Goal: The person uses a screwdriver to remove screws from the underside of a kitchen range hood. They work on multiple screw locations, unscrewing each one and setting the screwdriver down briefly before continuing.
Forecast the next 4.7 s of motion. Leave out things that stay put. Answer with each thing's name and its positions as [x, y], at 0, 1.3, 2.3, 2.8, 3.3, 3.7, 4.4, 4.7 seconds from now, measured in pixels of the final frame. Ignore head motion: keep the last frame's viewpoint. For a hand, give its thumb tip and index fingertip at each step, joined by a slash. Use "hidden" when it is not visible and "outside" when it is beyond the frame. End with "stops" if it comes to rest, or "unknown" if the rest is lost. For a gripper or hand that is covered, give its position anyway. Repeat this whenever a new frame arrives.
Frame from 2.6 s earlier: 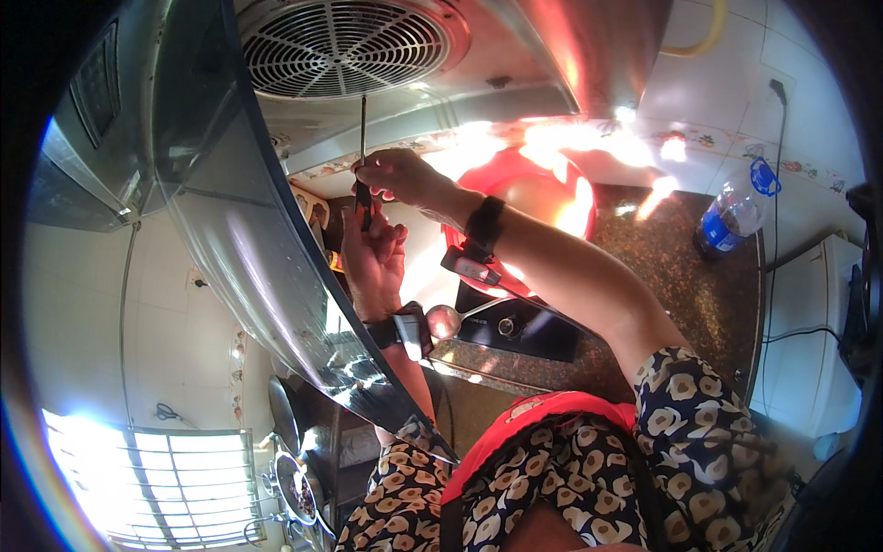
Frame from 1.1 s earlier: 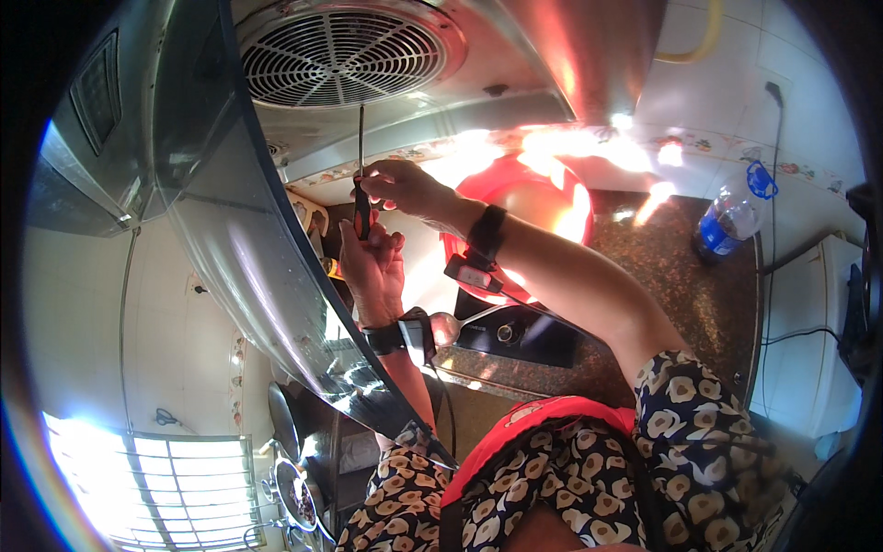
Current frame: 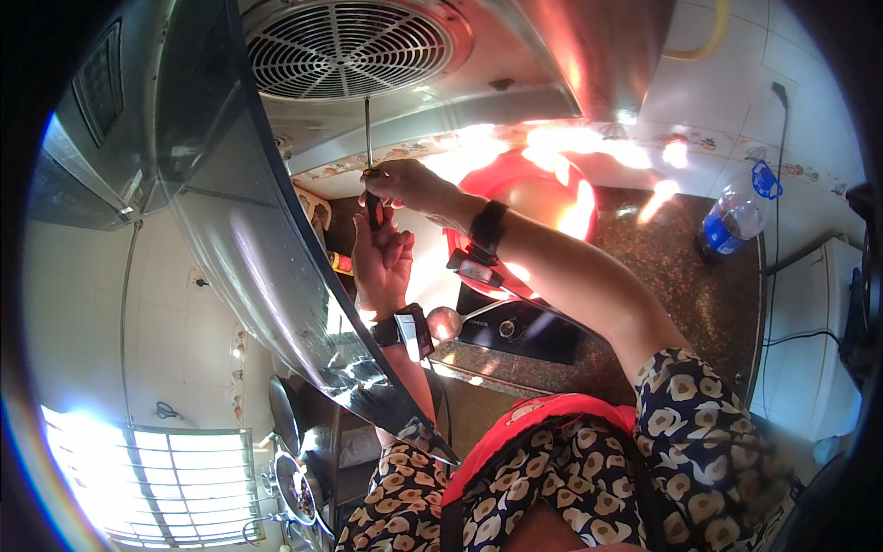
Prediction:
black and orange screwdriver: [370, 168] [367, 173] [372, 186] [378, 191] [379, 204] [341, 193] [256, 176] [251, 178]
left hand: [354, 216]/[378, 207] [360, 217]/[378, 217] [355, 227]/[372, 211] [361, 235]/[379, 224] [363, 251]/[378, 237] [337, 257]/[354, 225] [283, 248]/[284, 208] [275, 253]/[277, 212]
right hand: [364, 186]/[367, 184] [363, 189]/[369, 188] [367, 202]/[370, 203] [375, 211]/[379, 209] [376, 225]/[379, 219] [348, 217]/[355, 225] [265, 198]/[279, 208] [258, 197]/[273, 215]

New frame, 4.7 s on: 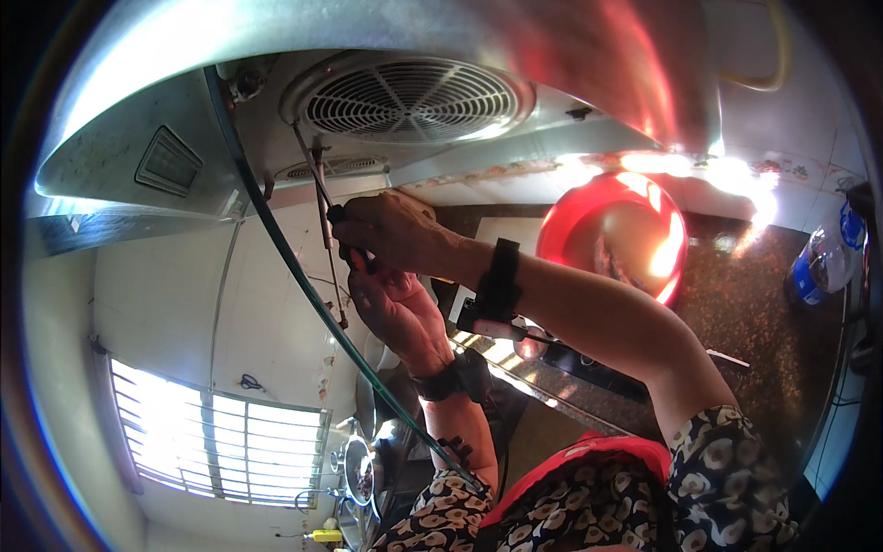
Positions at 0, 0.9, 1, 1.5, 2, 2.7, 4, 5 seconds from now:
left hand: [351, 278]/[358, 238] [344, 277]/[355, 245] [343, 279]/[355, 248] [344, 284]/[354, 252] [345, 281]/[348, 248] [327, 281]/[344, 247] [342, 268]/[349, 240] [368, 251]/[363, 237]
right hand: [339, 226]/[355, 239] [331, 233]/[339, 241] [331, 235]/[338, 241] [331, 233]/[337, 244] [331, 236]/[331, 239] [323, 238]/[334, 249] [326, 228]/[335, 229] [334, 222]/[340, 212]

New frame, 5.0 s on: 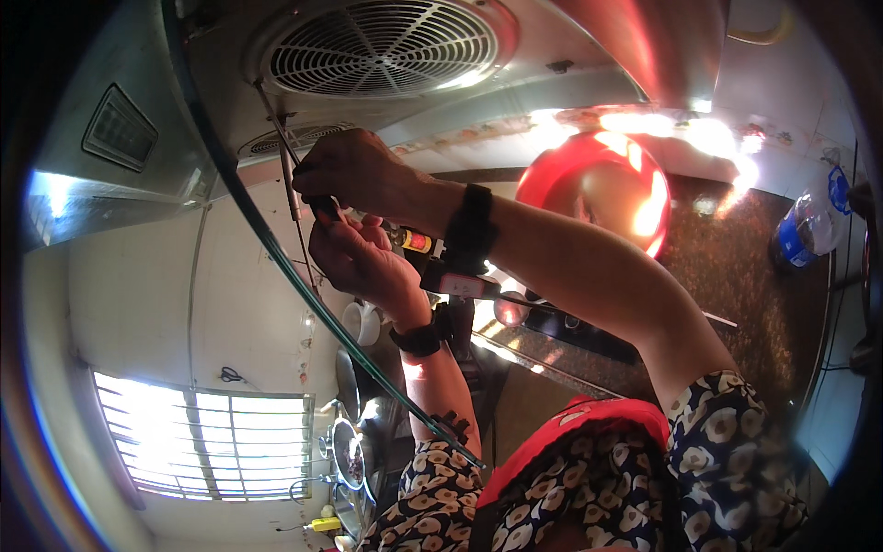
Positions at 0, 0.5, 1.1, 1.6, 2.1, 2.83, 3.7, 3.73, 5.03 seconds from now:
black and orange screwdriver: [299, 167] [276, 171] [267, 176] [272, 173] [278, 172] [281, 172] [270, 148] [269, 150] [280, 166]
left hand: [337, 220]/[332, 207] [293, 231]/[304, 209] [285, 252]/[294, 221] [285, 255]/[296, 219] [291, 241]/[304, 208] [308, 231]/[306, 209] [281, 249]/[299, 210] [281, 250]/[300, 209] [299, 248]/[320, 208]
right hand: [301, 192]/[307, 181] [280, 194]/[281, 187] [269, 209]/[271, 198] [271, 200]/[275, 191] [272, 194]/[282, 190] [279, 198]/[283, 194] [274, 202]/[286, 202] [274, 202]/[285, 202] [283, 196]/[284, 189]

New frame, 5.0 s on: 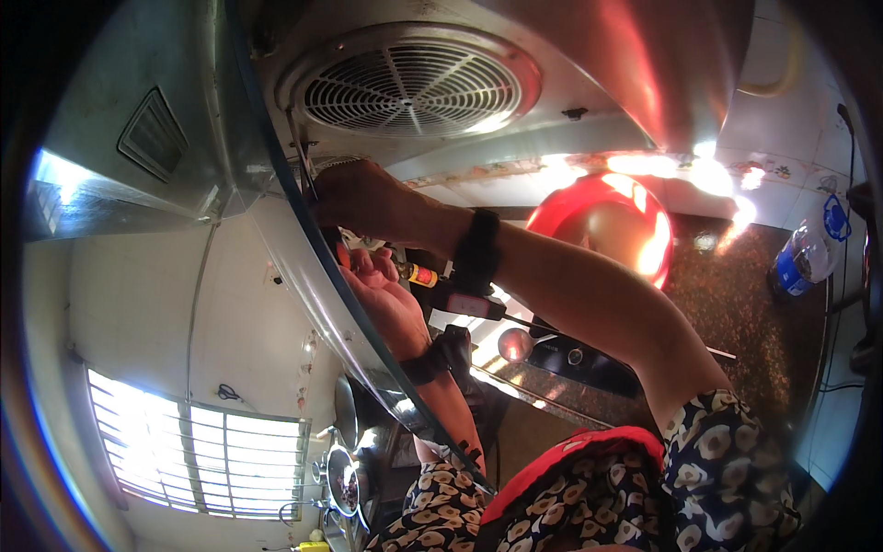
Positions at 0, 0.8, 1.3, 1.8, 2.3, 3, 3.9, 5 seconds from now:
black and orange screwdriver: [312, 192] [407, 176] [377, 155] [377, 158] [379, 158] [376, 155] [373, 122] [384, 147]
left hand: [320, 271]/[343, 236] [425, 267]/[406, 235] [414, 260]/[395, 226] [414, 258]/[399, 228] [413, 254]/[403, 230] [407, 255]/[414, 235] [413, 256]/[399, 238] [391, 250]/[413, 216]
right hand: [312, 220]/[312, 214] [406, 207]/[397, 213] [380, 205]/[374, 211] [377, 197]/[372, 208] [377, 194]/[370, 206] [372, 194]/[367, 206] [362, 201]/[370, 185] [382, 203]/[401, 187]

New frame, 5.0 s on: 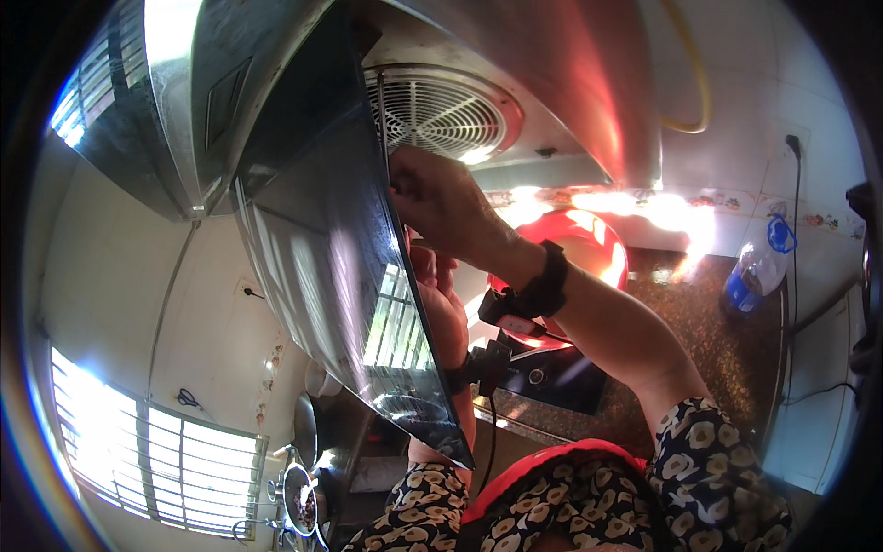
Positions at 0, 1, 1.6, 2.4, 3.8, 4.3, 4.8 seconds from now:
black and orange screwdriver: [385, 155] [376, 122] [379, 121] [379, 145] [379, 159] [376, 141] [376, 149]
left hand: [381, 254]/[400, 225] [378, 262]/[405, 252] [386, 264]/[405, 252] [374, 265]/[387, 232] [393, 270]/[388, 244] [374, 274]/[397, 245] [393, 262]/[389, 237]
right hand: [379, 205]/[396, 194] [359, 217]/[355, 198] [357, 220]/[356, 202] [373, 230]/[372, 209] [370, 220]/[370, 209] [361, 213]/[374, 203] [370, 218]/[379, 207]

